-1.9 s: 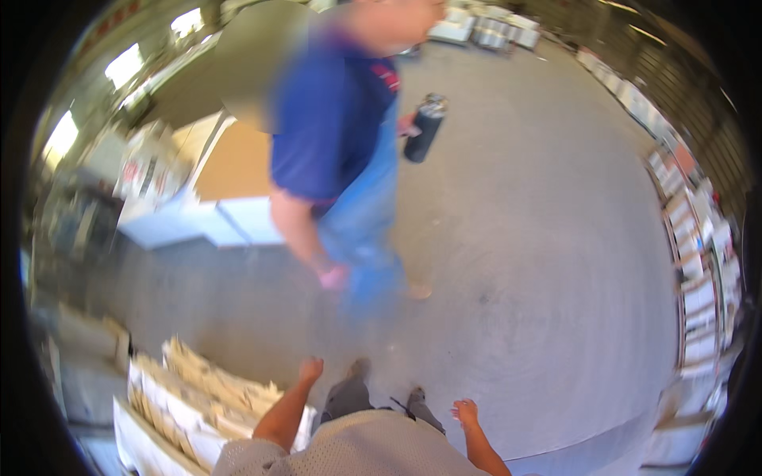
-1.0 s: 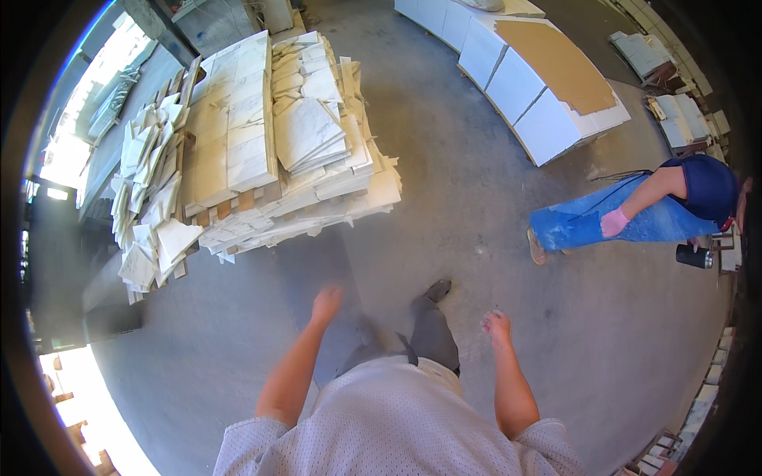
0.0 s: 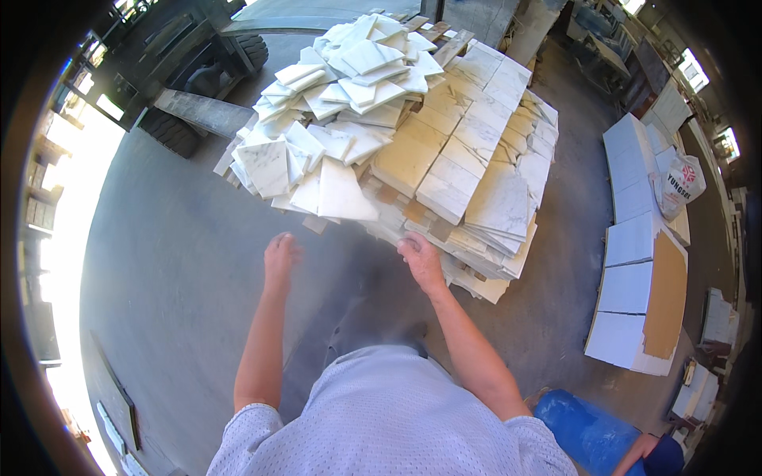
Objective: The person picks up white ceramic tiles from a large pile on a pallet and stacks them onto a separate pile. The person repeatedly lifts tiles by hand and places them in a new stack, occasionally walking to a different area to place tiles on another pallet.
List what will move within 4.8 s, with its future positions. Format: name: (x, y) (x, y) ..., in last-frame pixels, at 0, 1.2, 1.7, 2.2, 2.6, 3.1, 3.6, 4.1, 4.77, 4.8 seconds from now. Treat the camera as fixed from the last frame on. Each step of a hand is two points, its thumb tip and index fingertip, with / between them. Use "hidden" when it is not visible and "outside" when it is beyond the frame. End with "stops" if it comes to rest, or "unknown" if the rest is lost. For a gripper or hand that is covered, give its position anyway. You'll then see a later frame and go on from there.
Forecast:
large triangular white tile: (342, 194) (319, 196) (361, 209) (419, 230) (538, 269) (564, 261) (582, 229) (567, 150) (547, 120) (547, 119)
grey-veined white tile piece: hidden hidden hidden (249, 207) (379, 281) (474, 279) (492, 273) (554, 255) (563, 239) (563, 238)
squarish white tile piece: hidden hidden hidden hidden (375, 227) (475, 232) (482, 231) (530, 225) (539, 215) (540, 215)
left hand: (288, 236)/(288, 233) (267, 142)/(273, 153) (328, 119)/(331, 127) (232, 193)/(248, 186) (367, 253)/(375, 246) (472, 249)/(468, 248) (486, 247)/(480, 245) (543, 235)/(530, 237) (554, 223)/(541, 228) (554, 222)/(541, 226)
right hand: (402, 244)/(405, 236) (329, 215)/(328, 222) (353, 214)/(351, 218) (438, 272)/(424, 275) (539, 297)/(530, 294) (562, 287)/(556, 286) (593, 239)/(590, 243) (577, 137)/(572, 142) (561, 125)/(565, 121) (559, 130)/(564, 124)

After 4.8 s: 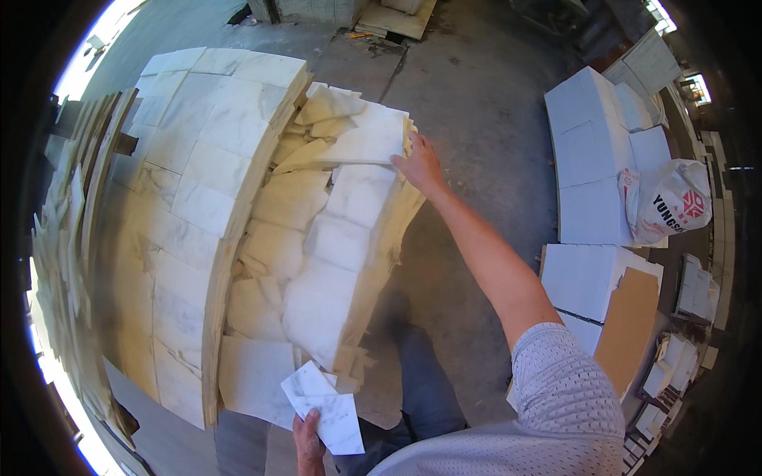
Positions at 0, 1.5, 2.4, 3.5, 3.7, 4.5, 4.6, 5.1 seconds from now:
large triangular white tile: (367, 140) (352, 127) (362, 128) stops
grey-veined white tile piece: (339, 425) (333, 414) (339, 397) (331, 349) (334, 352) (367, 183) stops
squarish white tile piece: (306, 387) (305, 378) (326, 345) (303, 323) (304, 319) stops
left hand: (316, 412)/(316, 396) (313, 404)/(315, 389) (323, 378)/(325, 362) (311, 344)/(312, 325) (299, 342)/(313, 325) (304, 340)/(310, 327) stops
right hand: (394, 158)/(412, 135) (362, 149)/(382, 125) (354, 354)/(341, 357) (342, 366)/(358, 343) (350, 354)/(347, 351) (364, 223)/(388, 217) (361, 217)/(383, 218) (356, 315)/(358, 315)

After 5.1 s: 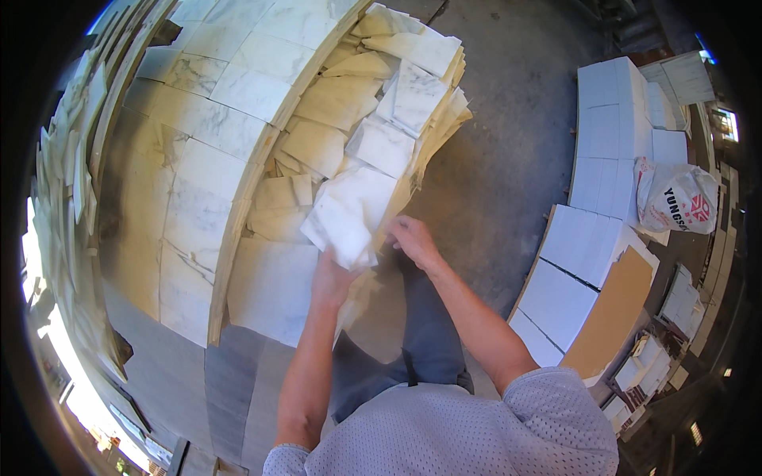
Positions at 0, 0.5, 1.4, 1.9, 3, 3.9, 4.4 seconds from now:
squarish white tile piece: (333, 228) (340, 218) (397, 34) (386, 24) stops
small white tile shard: (361, 252) (357, 244) (350, 224) (350, 224) (350, 224) (341, 232) (337, 137)
left hand: (330, 245)/(338, 234) (338, 247)/(343, 241) (226, 150)/(206, 134) stops
right hand: (387, 224)/(386, 226) (354, 235)/(371, 220) (408, 40)/(404, 43) (380, 167)/(395, 153) (371, 68)/(369, 53) (340, 252)/(372, 220) (359, 175)/(370, 139)

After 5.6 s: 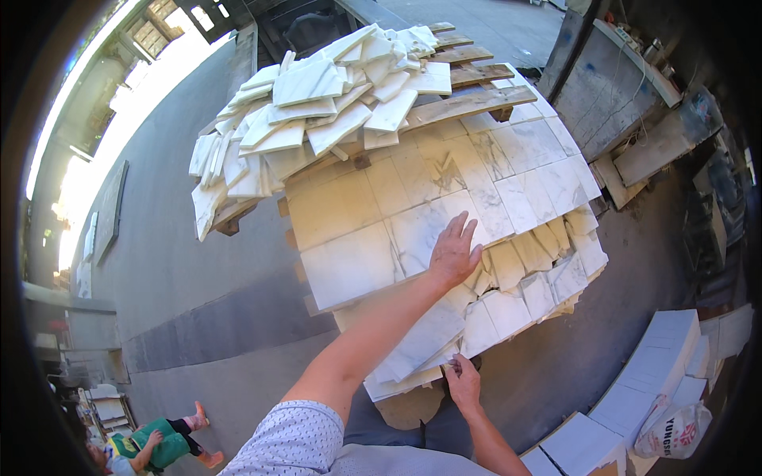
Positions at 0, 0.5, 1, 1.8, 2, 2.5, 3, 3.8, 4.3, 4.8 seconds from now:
tapered white tile piece: hidden (202, 154) (202, 154) (216, 153) (212, 154) (209, 149) (191, 197) (376, 354) (407, 338) (455, 337)
trapezoid white tile piece: hidden hidden hidden hidden hidden hidden (199, 191) (373, 346) (391, 343) (407, 339)
wedge-shaped white tile piece: hidden hidden hidden hidden hidden hidden (192, 186) (368, 351) hidden hidden
narrow white tile shard: hidden hidden hidden hidden hidden hidden (206, 179) (365, 336) hidden hidden
left hand: (477, 247)/(472, 221) (260, 301)/(264, 295) (198, 258)/(207, 259) (223, 147)/(228, 154) (220, 148)/(226, 153) (215, 146)/(210, 149) (187, 190)/(210, 180) (366, 354)/(372, 342) (404, 327)/(397, 313) (488, 218)/(491, 195)
right hand: (449, 369)/(455, 357) (393, 391)/(401, 382) (399, 394)/(406, 383) (347, 401)/(356, 397) (355, 405)/(363, 402) (357, 408)/(363, 405) (224, 281)/(253, 266) (344, 350)/(393, 358) (391, 347)/(420, 353) (425, 344)/(455, 349)

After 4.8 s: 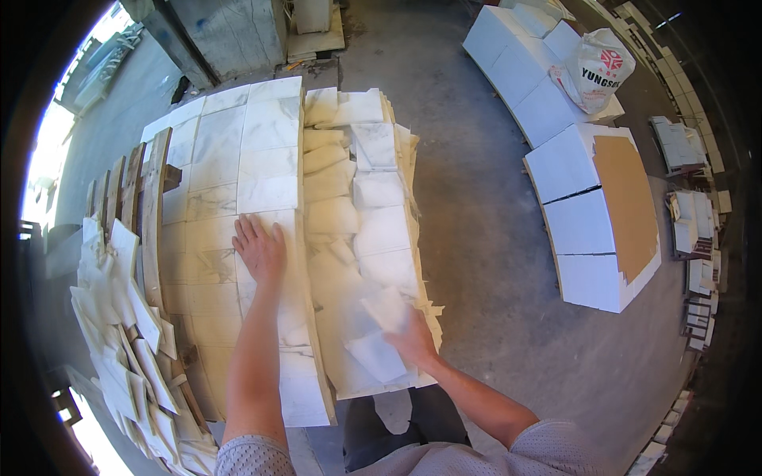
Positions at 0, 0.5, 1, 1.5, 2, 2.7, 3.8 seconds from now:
tapered white tile piece: (387, 309) (362, 99) (350, 100) stops
trapezoid white tile piece: (375, 355) (375, 355) (375, 355) (374, 352) (375, 341) (386, 154) (371, 114)
right hand: (386, 336)/(403, 303) (352, 116)/(376, 112) (377, 170)/(387, 158) (380, 378)/(396, 342) (384, 365)/(396, 334) (388, 137)/(389, 154) (377, 106)/(382, 107)

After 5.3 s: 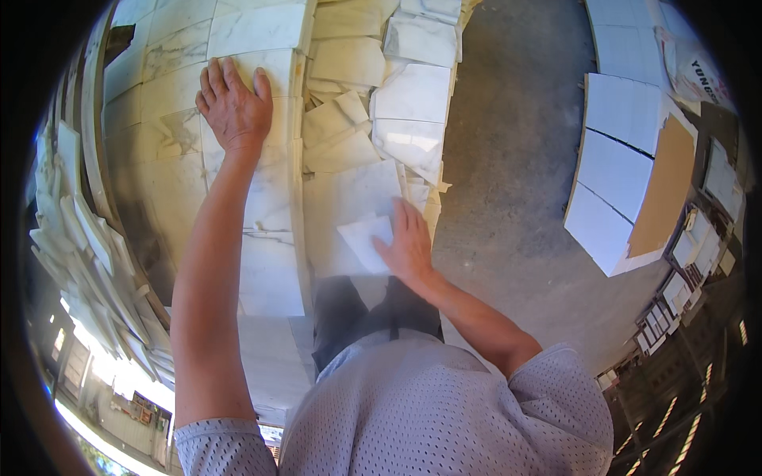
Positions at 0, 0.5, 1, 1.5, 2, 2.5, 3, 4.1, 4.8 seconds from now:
wedge-shaped white tile piece: (367, 242) (368, 234) (408, 21) (421, 24) (421, 24) (421, 24) (421, 24) (421, 24) hidden
narrow white tile shard: hidden hidden (375, 244) (375, 244) (368, 238) (389, 183) (368, 12) hidden hidden
right hand: (377, 232)/(397, 194) (374, 259)/(390, 218) (434, 52)/(423, 17) (412, 123)/(422, 98) (364, 260)/(378, 228) (380, 214)/(398, 176) (356, 25)/(390, 7) (365, 249)/(369, 227) (373, 271)/(372, 258)

